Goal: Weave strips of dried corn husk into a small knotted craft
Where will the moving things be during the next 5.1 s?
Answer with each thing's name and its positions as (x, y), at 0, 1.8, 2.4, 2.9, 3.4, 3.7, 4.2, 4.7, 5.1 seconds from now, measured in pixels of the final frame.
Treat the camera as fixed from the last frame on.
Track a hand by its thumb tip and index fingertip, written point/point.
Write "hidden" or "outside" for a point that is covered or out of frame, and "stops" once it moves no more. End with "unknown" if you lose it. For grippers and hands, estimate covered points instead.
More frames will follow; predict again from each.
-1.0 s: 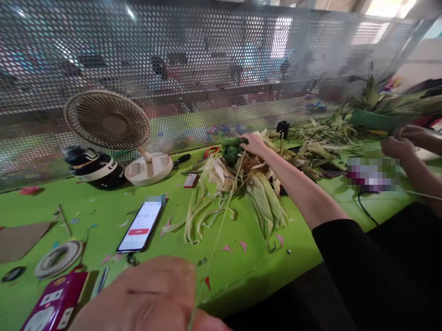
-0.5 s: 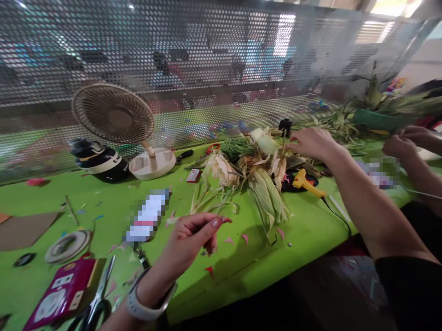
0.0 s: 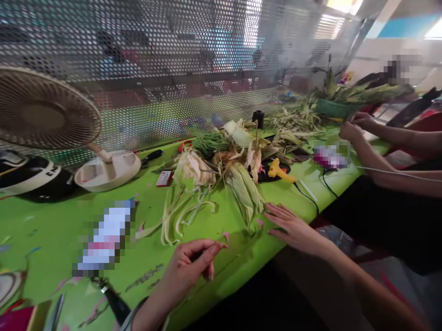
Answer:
red and yellow handled scissors: (185, 145) (182, 133) (201, 174) (236, 255) (254, 231) (266, 217) (255, 185) (248, 188) (250, 187)
thin green stem: (236, 238) (207, 240) (190, 239) (188, 255) (217, 232) (238, 234) (234, 227) (225, 240) (225, 240)
left hand: (220, 248)/(224, 252) (200, 237)/(209, 249) (179, 242)/(181, 241) (180, 263)/(187, 258) (217, 243)/(221, 246) (236, 236)/(237, 240) (231, 236)/(233, 227) (154, 228)/(149, 225) (168, 226)/(166, 228)
right hand: (270, 232)/(262, 217) (191, 131)/(188, 128) unknown

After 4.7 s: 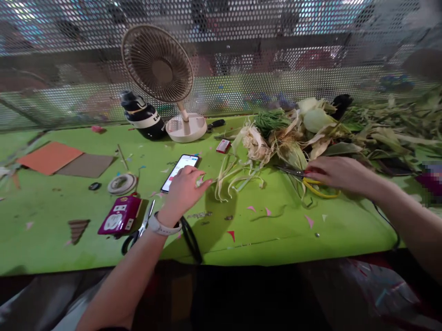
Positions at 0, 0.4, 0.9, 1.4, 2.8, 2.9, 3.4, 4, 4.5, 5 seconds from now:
bunch of pale corn husk strips: (233, 178) (227, 177) (228, 175) (223, 168) (224, 170) (223, 169) stops
left hand: (213, 180)/(208, 176) (220, 184)/(218, 184) (223, 171)/(220, 168) (216, 170)/(213, 175) (221, 173)/(216, 167) (222, 174)/(216, 167) (225, 178)/(226, 176) (225, 179)/(226, 181) (224, 179)/(225, 178) (221, 173)/(219, 175)
right hand: (304, 174)/(308, 175) (234, 183)/(230, 181) (236, 175)/(233, 178) (226, 148)/(225, 148) (227, 174)/(220, 174) (223, 170)/(219, 168) (222, 152)/(235, 162) (223, 165)/(221, 166) (223, 170)/(218, 167) (224, 164)/(223, 148)

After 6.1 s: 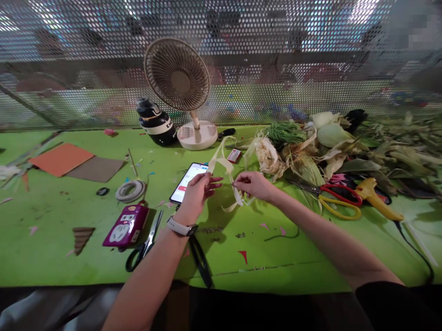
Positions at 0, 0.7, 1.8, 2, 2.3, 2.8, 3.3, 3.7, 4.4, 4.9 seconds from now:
bunch of pale corn husk strips: (224, 169) (236, 177) (236, 179) (235, 178) (234, 179) (221, 174) (218, 172) (232, 177) stops
left hand: (215, 174)/(213, 175) (239, 189)/(240, 185) (236, 188)/(237, 183) (231, 184)/(236, 184) (234, 187)/(234, 184) (221, 179)/(220, 177) (220, 177)/(212, 172) (234, 186)/(225, 180) (235, 186)/(226, 180) (230, 187)/(232, 182)
right hand: (232, 185)/(236, 189) (236, 171)/(237, 175) (235, 176)/(236, 179) (234, 176)/(235, 180) (235, 176)/(235, 178) (237, 202)/(245, 211) (235, 192)/(239, 196) (228, 181)/(235, 184) (233, 178)/(235, 180) (236, 177)/(237, 173)

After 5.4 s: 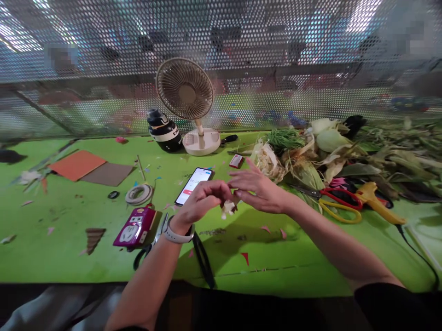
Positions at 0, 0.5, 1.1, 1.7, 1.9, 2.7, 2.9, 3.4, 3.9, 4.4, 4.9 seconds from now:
bunch of pale corn husk strips: (229, 205) (249, 164) (246, 173) (249, 177) (247, 181) (238, 181) (238, 181) (235, 180) (235, 182) stops
left hand: (220, 204)/(229, 201) (236, 164)/(236, 145) (236, 159)/(236, 156) (239, 165)/(242, 161) (235, 168)/(236, 166) (229, 169)/(229, 166) (229, 169)/(230, 167) (231, 172)/(232, 169) (231, 172)/(231, 170) (232, 176)/(233, 171) (234, 176)/(235, 172)
right hand: (238, 194)/(229, 196) (247, 163)/(246, 173) (244, 172)/(243, 178) (243, 170)/(241, 177) (241, 173)/(239, 182) (246, 180)/(242, 180) (242, 187)/(239, 180) (246, 185)/(240, 186) (245, 187)/(242, 186) (240, 185)/(240, 185) (244, 183)/(243, 185)

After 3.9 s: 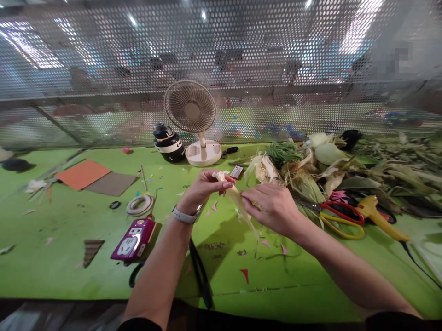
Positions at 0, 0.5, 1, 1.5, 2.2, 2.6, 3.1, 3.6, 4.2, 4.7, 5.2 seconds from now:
bunch of pale corn husk strips: (235, 195) (236, 195) (238, 197) stops
left hand: (232, 186)/(232, 183) (233, 189)/(234, 185) (234, 189)/(236, 185) (236, 189)/(237, 184) (237, 187)/(237, 184) (239, 189)/(238, 186) (240, 190)/(239, 188) (240, 191)/(239, 189) (235, 185)/(233, 184) stops
right hand: (246, 201)/(242, 199) (241, 198)/(241, 198) (244, 196)/(243, 198) (247, 194)/(246, 194) (247, 193)/(242, 190) (247, 200)/(244, 200) (249, 201)/(243, 200) (246, 201)/(241, 203) (251, 205)/(246, 192) (243, 200)/(244, 205) (248, 202)/(241, 203)

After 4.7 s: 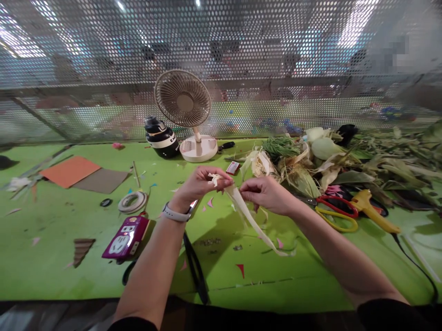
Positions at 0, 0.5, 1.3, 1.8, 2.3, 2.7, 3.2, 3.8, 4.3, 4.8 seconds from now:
bunch of pale corn husk strips: (235, 195) (235, 195) (236, 191) (237, 189) (235, 186) (237, 190) (235, 187) (235, 189) (233, 189) (244, 184)
left hand: (233, 183)/(231, 182) (231, 181)/(229, 180) (235, 185)/(236, 180) (234, 184)/(236, 178) (234, 185)/(237, 179) (235, 186)/(237, 181) (235, 182)/(235, 180) (236, 185)/(235, 185) (235, 184)/(234, 186) (237, 180)/(239, 178)
right hand: (238, 196)/(239, 200) (243, 198)/(236, 199) (239, 195)/(243, 199) (239, 195)/(241, 199) (238, 193)/(242, 198) (239, 199)/(240, 203) (236, 195)/(241, 194) (240, 194)/(239, 190) (237, 197)/(239, 196) (241, 183)/(246, 183)

